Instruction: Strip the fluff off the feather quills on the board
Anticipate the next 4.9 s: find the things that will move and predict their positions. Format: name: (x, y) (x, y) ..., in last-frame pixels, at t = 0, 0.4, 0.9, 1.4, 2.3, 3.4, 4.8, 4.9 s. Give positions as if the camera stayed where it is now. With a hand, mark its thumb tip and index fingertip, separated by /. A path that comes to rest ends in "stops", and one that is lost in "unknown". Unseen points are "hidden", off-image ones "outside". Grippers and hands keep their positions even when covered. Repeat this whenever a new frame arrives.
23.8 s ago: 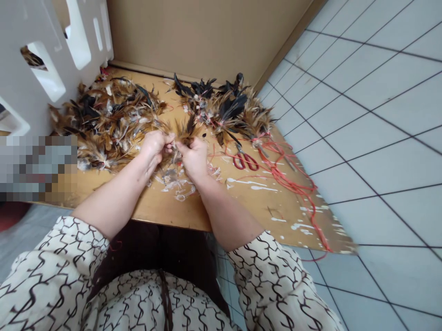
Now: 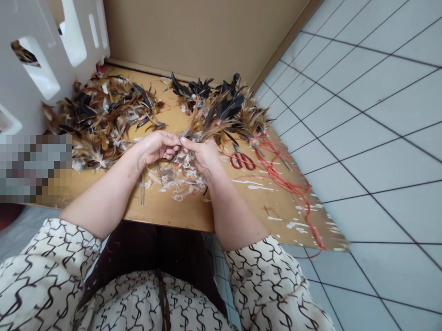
right hand: (176, 135)/(187, 144) (179, 133)/(190, 139) (181, 132)/(189, 138) (177, 134)/(184, 136) (180, 134)/(190, 141) (179, 133)/(187, 140) (182, 132)/(192, 139) (181, 132)/(191, 139)

